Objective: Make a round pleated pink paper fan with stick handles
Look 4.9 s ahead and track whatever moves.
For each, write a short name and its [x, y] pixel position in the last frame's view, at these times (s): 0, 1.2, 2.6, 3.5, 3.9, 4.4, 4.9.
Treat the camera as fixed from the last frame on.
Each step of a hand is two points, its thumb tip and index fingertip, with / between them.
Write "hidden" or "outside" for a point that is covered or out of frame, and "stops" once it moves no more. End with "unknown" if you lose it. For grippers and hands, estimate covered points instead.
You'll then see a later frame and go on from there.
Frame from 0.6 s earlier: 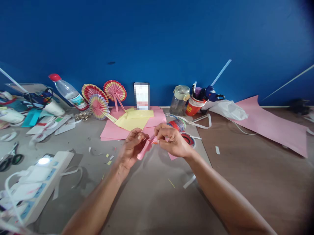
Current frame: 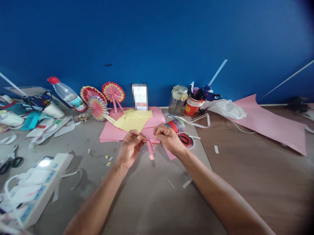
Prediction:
pleated pink paper fan piece: [151, 148] [153, 151] [149, 152] [149, 155] [155, 155] [155, 154] [155, 148]
left hand: [143, 137]/[139, 134] [147, 140]/[144, 140] [146, 141]/[147, 141] [148, 143]/[149, 145] [149, 143]/[148, 147] [151, 146]/[148, 145] [148, 141]/[147, 142]
right hand: [158, 138]/[160, 140] [149, 139]/[149, 141] [150, 139]/[150, 142] [152, 142]/[152, 143] stops

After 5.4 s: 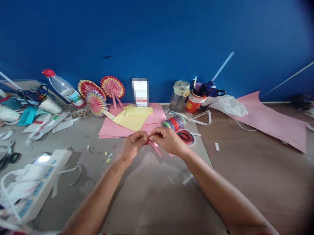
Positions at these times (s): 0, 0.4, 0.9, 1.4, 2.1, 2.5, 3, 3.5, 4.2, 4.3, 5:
pleated pink paper fan piece: [155, 147] [152, 149] [154, 148] [152, 153] [147, 151] [153, 151] [152, 146] stops
left hand: [149, 137]/[149, 140] [149, 137]/[149, 141] [150, 139]/[148, 142] [151, 143]/[148, 145] [150, 138]/[148, 140] [150, 142]/[147, 143] [149, 137]/[146, 137] [148, 136]/[145, 135] stops
right hand: [151, 137]/[150, 137] [153, 135]/[151, 138] [154, 140]/[153, 142] [153, 138]/[153, 139] [150, 138]/[149, 139] [154, 138]/[153, 139] [154, 136]/[154, 137] [153, 135]/[154, 137] [155, 134]/[157, 128] [155, 133]/[157, 126] [152, 133]/[152, 128]

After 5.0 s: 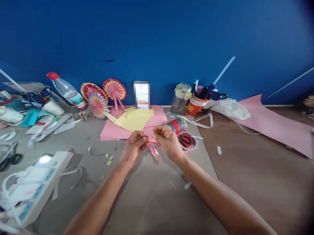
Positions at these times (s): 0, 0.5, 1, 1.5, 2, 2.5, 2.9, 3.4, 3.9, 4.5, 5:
pleated pink paper fan piece: [152, 148] [151, 156] [153, 158] [153, 153] [154, 153] [153, 149] [149, 142] [152, 155] [151, 153] [152, 140] [151, 142]
left hand: [149, 138]/[144, 137] [152, 143]/[150, 143] [156, 146]/[153, 149] [150, 138]/[148, 139] [152, 140]/[148, 138] [150, 140]/[142, 138] [149, 141]/[152, 141] [150, 139]/[149, 147] [152, 143]/[149, 145] [147, 141]/[151, 141] [141, 136]/[143, 141]
right hand: [154, 136]/[154, 131] [155, 140]/[149, 134] [155, 135]/[150, 133] [150, 142]/[149, 140] [155, 141]/[154, 143] [154, 140]/[154, 144] [154, 141]/[154, 145] [153, 139]/[153, 142] [154, 140]/[153, 143] [155, 140]/[153, 144] [159, 135]/[160, 138]

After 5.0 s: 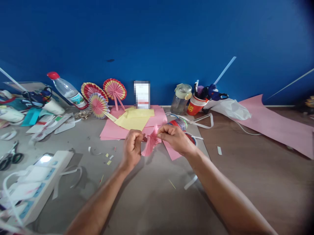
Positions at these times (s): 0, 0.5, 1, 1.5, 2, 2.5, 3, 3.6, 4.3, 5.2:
pleated pink paper fan piece: [151, 142] [155, 141] [154, 142] [152, 140] [154, 132] [153, 129] [153, 130] [148, 134] [140, 128] [145, 132]
stack of colored thread spools: [177, 125] [177, 125] [177, 125] [177, 125] [177, 125] [177, 125] [177, 125] [174, 128] [174, 113] [174, 114]
left hand: [141, 136]/[143, 141] [149, 140]/[149, 145] [150, 141]/[150, 147] [146, 136]/[146, 140] [147, 137]/[149, 140] [152, 140]/[153, 142] [151, 139]/[150, 137] [140, 131]/[138, 137] [137, 131]/[136, 136] [141, 133]/[140, 136]
right hand: [159, 135]/[160, 138] [161, 132]/[162, 135] [160, 132]/[162, 135] [159, 131]/[160, 138] [153, 137]/[156, 147] [151, 134]/[155, 140] [150, 142]/[151, 148] [176, 128]/[169, 120] [171, 116]/[179, 103] [182, 128]/[178, 122]

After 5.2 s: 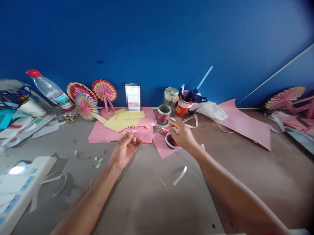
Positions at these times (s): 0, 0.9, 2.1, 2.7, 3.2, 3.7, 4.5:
pleated pink paper fan piece: [136, 133] [139, 134] [136, 133] [135, 133] [138, 135] [142, 136] [134, 135]
white tape ring: [173, 140] [183, 128] [178, 129] stops
black-handled scissors: [167, 136] [167, 136] [184, 150] [179, 133] [188, 129] [170, 144] [157, 149]
small red paper sheet: [170, 135] [170, 135] [173, 151] [170, 133] [179, 131] [171, 155] [171, 155]
left hand: [132, 134]/[131, 137] [135, 135]/[133, 138] [135, 136]/[134, 136] [135, 136]/[134, 136] [138, 138]/[137, 138] [141, 139]/[140, 139] [138, 137]/[138, 138]
right hand: [170, 128]/[167, 123] [190, 124]/[184, 122] [180, 152]/[173, 145] [175, 135]/[173, 132] [185, 135]/[186, 127] [166, 150]/[162, 137] [159, 156]/[152, 152]

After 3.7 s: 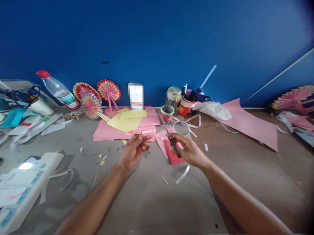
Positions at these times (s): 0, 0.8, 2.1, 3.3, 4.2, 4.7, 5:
pleated pink paper fan piece: [145, 134] [137, 133] [139, 134] [143, 128] [138, 133] [135, 130] [138, 133]
black-handled scissors: [173, 142] [159, 147] [161, 146] [163, 126] [170, 127] [182, 140] [190, 148]
left hand: [144, 137]/[143, 138] [140, 135]/[141, 136] [140, 135]/[140, 137] [134, 131]/[134, 133] [134, 131]/[133, 134] [131, 130]/[128, 133] [133, 130]/[131, 132]
right hand: [168, 148]/[165, 136] [161, 154]/[155, 150] [168, 151]/[157, 150] [157, 134]/[158, 118] [163, 134]/[161, 122] unknown

